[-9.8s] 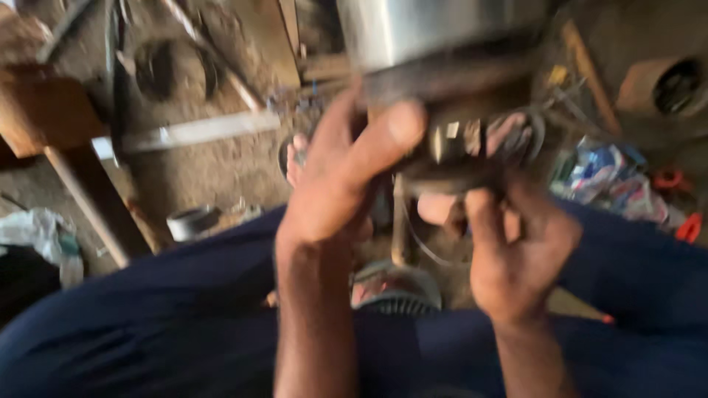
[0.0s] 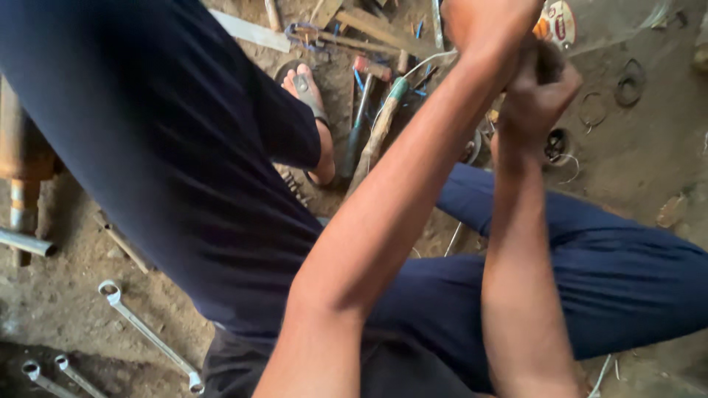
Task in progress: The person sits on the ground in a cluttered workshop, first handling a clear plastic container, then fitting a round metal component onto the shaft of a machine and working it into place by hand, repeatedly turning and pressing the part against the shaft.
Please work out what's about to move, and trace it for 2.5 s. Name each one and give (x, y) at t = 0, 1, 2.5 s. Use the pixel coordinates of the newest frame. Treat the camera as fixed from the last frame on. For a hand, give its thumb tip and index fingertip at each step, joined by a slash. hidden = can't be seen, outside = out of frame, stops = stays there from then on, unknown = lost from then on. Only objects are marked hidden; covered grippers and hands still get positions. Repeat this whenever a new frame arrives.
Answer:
right hand: (530, 39)/(514, 51) (507, 47)/(493, 59) (502, 32)/(485, 41)

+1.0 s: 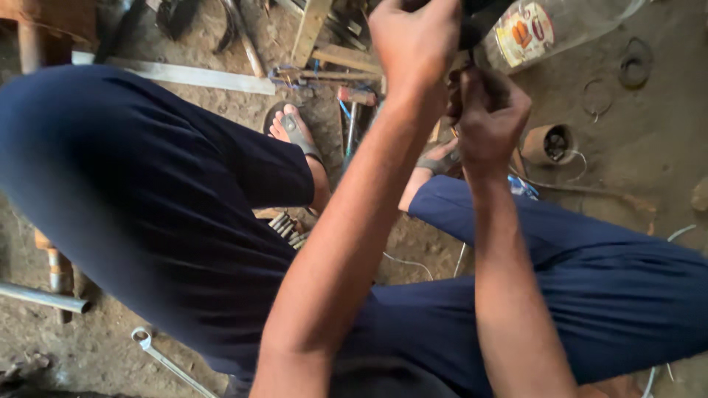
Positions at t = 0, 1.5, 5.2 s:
right hand: (469, 70)/(459, 82) (461, 57)/(447, 67) unknown

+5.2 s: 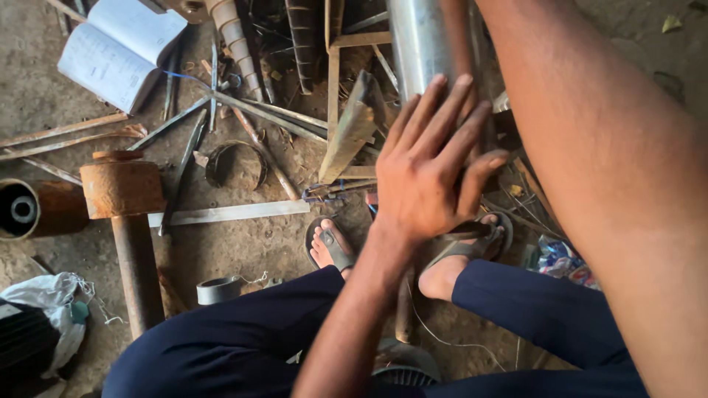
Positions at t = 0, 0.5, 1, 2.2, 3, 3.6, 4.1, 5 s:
left hand: (490, 150)/(473, 100) (470, 141)/(477, 113) (450, 147)/(447, 139) (438, 215)/(446, 209) (431, 215)/(441, 207) (432, 216)/(439, 208) (433, 208)/(444, 204) (442, 212)/(445, 206)

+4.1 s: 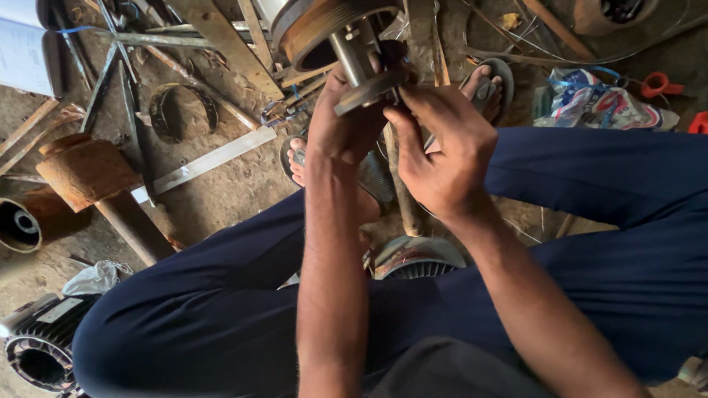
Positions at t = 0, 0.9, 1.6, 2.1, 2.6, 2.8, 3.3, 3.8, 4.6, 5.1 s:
round metal disc on shaft: (371, 92) (371, 89) (371, 87) (376, 81) (376, 77) (375, 75) (379, 70) (376, 68) (371, 69) (378, 66)
small metal hex key: (395, 95) (402, 96) (406, 90) (407, 88) (405, 93) (396, 93) (388, 92) (403, 87) (394, 90) (392, 84)
left hand: (367, 68)/(380, 58) (374, 67)/(375, 58) (369, 58)/(374, 52) (373, 52)/(387, 52) (375, 57)/(385, 50) (376, 52)/(382, 45) (366, 55)/(379, 45) (358, 41)/(380, 28) (355, 49)/(377, 39) (358, 27)/outside
right hand: (394, 109)/(401, 86) (413, 112)/(403, 105) (407, 111)/(420, 107) (425, 85)/(402, 101) (428, 91)/(400, 104) (415, 91)/(407, 109) (404, 98)/(396, 116) (436, 77)/(411, 102) (391, 95)/(385, 100) (382, 98)/(379, 102)

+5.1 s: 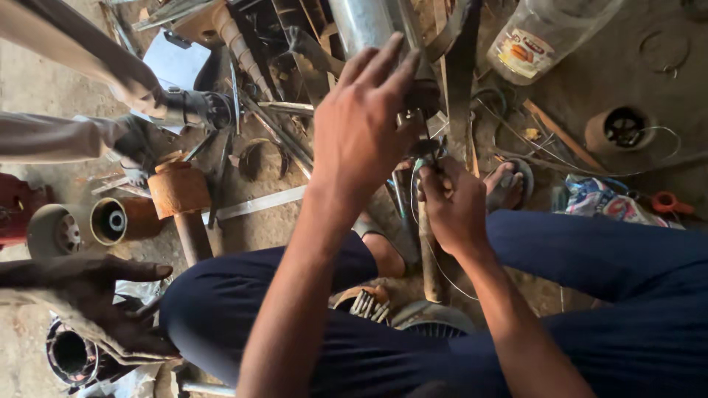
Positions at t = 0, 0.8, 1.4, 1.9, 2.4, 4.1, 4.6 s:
round metal disc on shaft: (424, 148) (413, 151) hidden hidden hidden (423, 132) (421, 139)
left hand: (415, 121)/(411, 41) (406, 117)/(408, 66) (398, 118)/(414, 68) (421, 77)/(418, 51) (426, 72)/(431, 52) unknown
right hand: (423, 169)/(420, 172) (434, 162)/(420, 167) (434, 173)/(434, 178) (422, 108)/(420, 98) (474, 106)/(461, 102) (437, 159)/(432, 142) (428, 156)/(422, 142)

